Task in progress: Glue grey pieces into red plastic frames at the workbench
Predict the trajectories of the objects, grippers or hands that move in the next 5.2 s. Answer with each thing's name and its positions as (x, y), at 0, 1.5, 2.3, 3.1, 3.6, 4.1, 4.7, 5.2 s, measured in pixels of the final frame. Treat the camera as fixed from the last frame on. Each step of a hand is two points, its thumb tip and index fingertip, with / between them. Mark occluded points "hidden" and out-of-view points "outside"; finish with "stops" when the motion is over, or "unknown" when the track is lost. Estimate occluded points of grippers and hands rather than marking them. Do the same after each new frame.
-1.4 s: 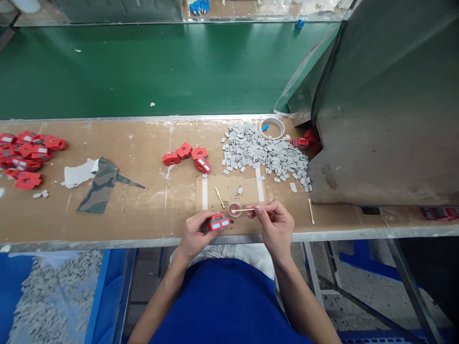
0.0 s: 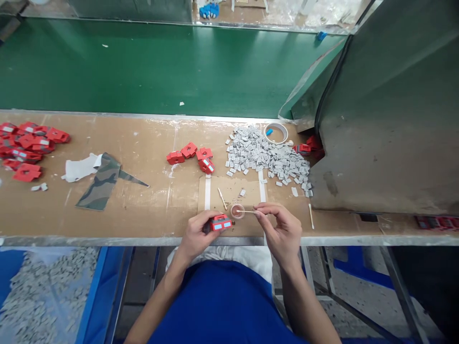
red plastic frame: (221, 223) (215, 225) (221, 234) (224, 236) (228, 242) (227, 248) (242, 238) (238, 241)
small grey plastic piece: hidden (278, 202) (230, 232) (230, 232) (235, 242) (233, 245) hidden hidden
left hand: (223, 226)/(224, 218) (218, 230)/(220, 209) (224, 240)/(227, 221) (226, 235)/(231, 225) (229, 246)/(234, 234) (230, 249)/(236, 243) (230, 245)/(236, 244) (228, 244)/(233, 245)
right hand: (255, 211)/(256, 216) (279, 199)/(273, 199) (228, 230)/(229, 232) (233, 235)/(229, 241) (234, 240)/(233, 245) (234, 246)/(238, 251) (235, 249)/(238, 229) (231, 250)/(235, 235)

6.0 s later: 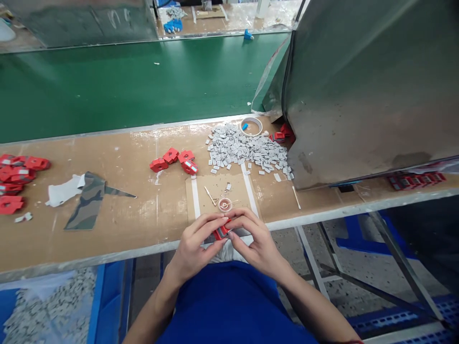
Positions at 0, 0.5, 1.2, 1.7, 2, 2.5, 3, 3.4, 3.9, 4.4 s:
red plastic frame: (222, 231) (217, 237) (257, 230) (409, 182) hidden hidden hidden hidden hidden hidden
red plastic frame: (189, 167) (189, 167) (189, 167) (184, 172) (177, 195) (208, 220) (208, 224) stops
thin wooden glue stick: (232, 203) (232, 203) hidden hidden hidden (232, 203) (232, 200) (231, 210) (219, 217) (225, 215)
left hand: (223, 236)/(231, 222) (221, 244)/(229, 226) (201, 197)/(209, 185) (186, 171)/(184, 170) (180, 196)/(176, 187) (214, 224)/(213, 216) stops
right hand: (230, 233)/(225, 234) (226, 238)/(227, 242) (267, 232)/(270, 240) (403, 183)/(400, 189) (377, 205)/(372, 206) (234, 200)/(231, 199) (237, 200)/(236, 203) (238, 208)/(238, 213) (225, 218)/(224, 223) (231, 214)/(231, 219)

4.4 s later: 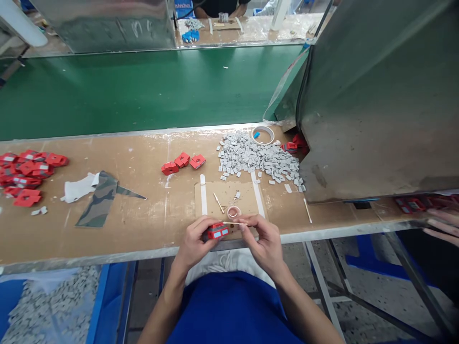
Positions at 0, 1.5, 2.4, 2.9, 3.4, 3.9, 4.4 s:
red plastic frame: (218, 231) (213, 230) (218, 240) (220, 241) (219, 239) (222, 245) (223, 252)
thin wooden glue stick: (235, 224) (241, 215) stops
small grey plastic piece: hidden (258, 173) (239, 244) (225, 235) (225, 234) (228, 240) (227, 247)
left hand: (220, 233)/(222, 226) (215, 234)/(216, 211) (220, 242)/(223, 229) (222, 244)/(226, 231) (221, 240)/(225, 232) (226, 248)/(229, 236) (222, 247)/(233, 246)
right hand: (241, 223)/(241, 228) (260, 174)/(258, 177) (240, 242)/(234, 243) (226, 236)/(226, 241) (228, 236)/(226, 245) (226, 241)/(228, 244) (225, 247)/(233, 252)

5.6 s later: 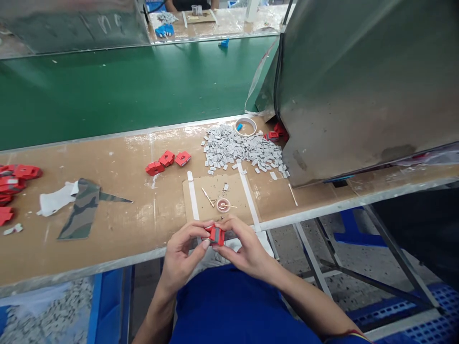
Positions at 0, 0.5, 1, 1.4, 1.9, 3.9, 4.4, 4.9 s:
red plastic frame: (154, 168) (154, 168) (154, 168) (154, 168) (154, 168) (172, 202) (201, 219) (189, 219)
left hand: (208, 241)/(210, 238) (219, 246)/(217, 220) (222, 252)/(223, 225) (210, 249)/(211, 228) (213, 235)/(217, 232) (179, 202)/(173, 192) (208, 221)/(205, 214) (196, 221)/(194, 211)
right hand: (214, 245)/(216, 235) (220, 238)/(217, 225) (221, 239)/(223, 242) (213, 245)/(214, 232) (219, 238)/(218, 219) unknown

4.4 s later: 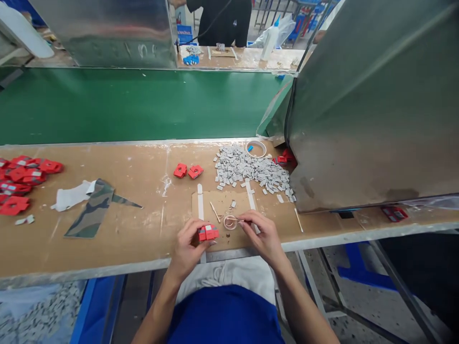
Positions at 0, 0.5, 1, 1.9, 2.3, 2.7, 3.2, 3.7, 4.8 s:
red plastic frame: (208, 233) (197, 231) (208, 236) (205, 236) (205, 235) (204, 236) (205, 243) (203, 252) (203, 250)
thin wooden glue stick: (236, 220) (239, 220) (231, 231) (240, 225) (236, 224) stops
small grey plastic piece: hidden hidden hidden hidden hidden (246, 179) (262, 210) (218, 249) (213, 248)
left hand: (215, 236)/(212, 229) (203, 234)/(202, 224) (215, 239)/(213, 231) (212, 238)/(210, 230) (209, 238)/(209, 229) (210, 238)/(209, 232) (211, 250)/(210, 230) (210, 257)/(212, 238) (210, 259)/(210, 242)
right hand: (240, 220)/(235, 222) (247, 218)/(245, 220) (238, 230)/(237, 231) (244, 226)/(241, 227) (247, 213)/(244, 202) (247, 180)/(243, 182) (266, 213)/(262, 213) (219, 251)/(217, 252) (218, 246)/(213, 251)

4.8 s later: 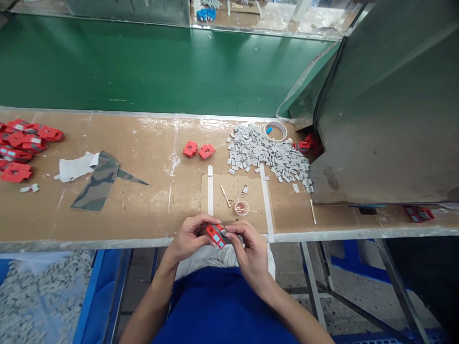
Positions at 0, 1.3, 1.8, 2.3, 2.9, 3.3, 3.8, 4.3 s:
red plastic frame: (217, 235) (220, 234) (217, 232) (218, 235) (217, 230) (225, 238) (235, 243) (236, 240)
left hand: (219, 243)/(219, 226) (222, 239)/(225, 230) (218, 237)/(218, 224) (217, 237)/(223, 226) (215, 238)/(215, 234) (219, 247)/(220, 243) (224, 248)/(228, 247) (233, 255)/(237, 225)
right hand: (228, 231)/(224, 235) (230, 235)/(227, 243) (230, 232)/(226, 230) (228, 232)/(223, 233) (221, 237)/(222, 223) (225, 246)/(226, 225) (235, 249)/(228, 233) (241, 251)/(241, 232)

